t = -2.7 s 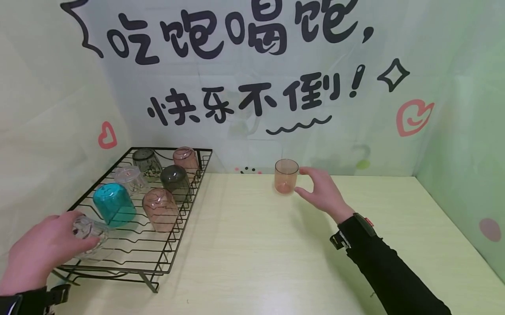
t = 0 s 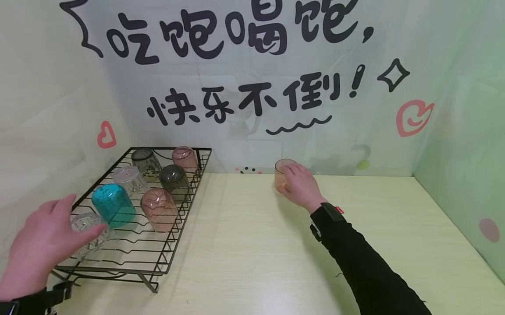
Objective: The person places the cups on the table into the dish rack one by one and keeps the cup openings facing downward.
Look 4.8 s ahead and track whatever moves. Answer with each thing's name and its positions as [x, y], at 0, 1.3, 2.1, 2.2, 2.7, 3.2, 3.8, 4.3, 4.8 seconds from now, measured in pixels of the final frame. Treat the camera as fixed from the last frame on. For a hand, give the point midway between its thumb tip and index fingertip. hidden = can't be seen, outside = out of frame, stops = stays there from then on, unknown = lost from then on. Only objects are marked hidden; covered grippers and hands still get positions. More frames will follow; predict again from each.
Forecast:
left hand: [93, 209] [147, 210] [168, 208] [172, 207] [180, 206] [186, 203] [194, 200] [200, 197] [215, 191]
right hand: [277, 177] [278, 178] [282, 182] [283, 182] [286, 187] [290, 184] [290, 184] [284, 188] [285, 189]

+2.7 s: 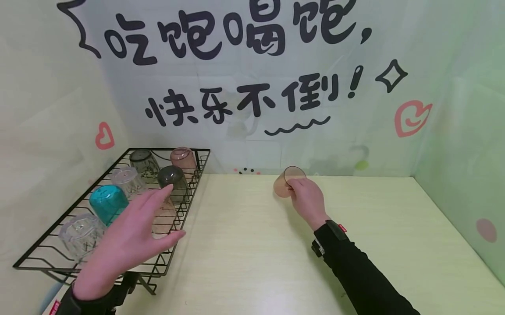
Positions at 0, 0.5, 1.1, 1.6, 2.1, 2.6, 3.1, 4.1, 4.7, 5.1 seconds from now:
tall translucent peach-pink tumbler: [288, 181] [292, 179] [290, 176] [281, 178] [279, 176] [275, 178] [267, 184] [259, 190] [255, 190] [247, 187]
left hand: [178, 207] [184, 205] [192, 201] [198, 198] [213, 192] [228, 192] [241, 189] [245, 187] [243, 186] [235, 184]
right hand: [285, 188] [288, 185] [288, 185] [282, 189] [283, 190] [285, 195] [281, 201] [272, 204] [271, 203] [273, 200]

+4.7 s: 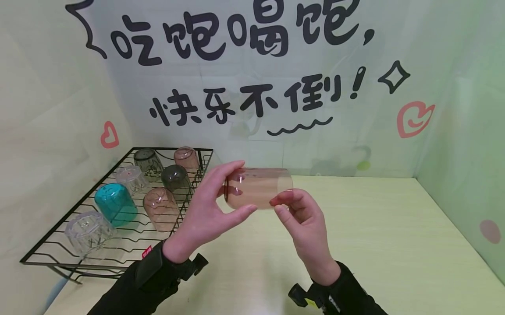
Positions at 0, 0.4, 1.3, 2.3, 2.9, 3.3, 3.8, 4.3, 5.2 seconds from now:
tall translucent peach-pink tumbler: [258, 188] [250, 186] [225, 182] [198, 185] [185, 188] [178, 192] [167, 197] [157, 205] [146, 220]
left hand: [246, 184] [238, 182] [214, 179] [189, 178] [180, 182] [172, 184] [162, 189] [155, 197] [144, 212]
right hand: [273, 202] [276, 198] [294, 193] [299, 195] [301, 198] [303, 201] [307, 207] [312, 211] [322, 215]

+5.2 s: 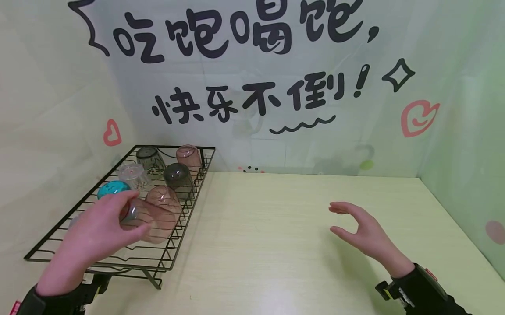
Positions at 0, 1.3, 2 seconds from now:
tall translucent peach-pink tumbler: [149, 218] [150, 233] [153, 239]
left hand: [147, 210] [149, 223] [154, 227]

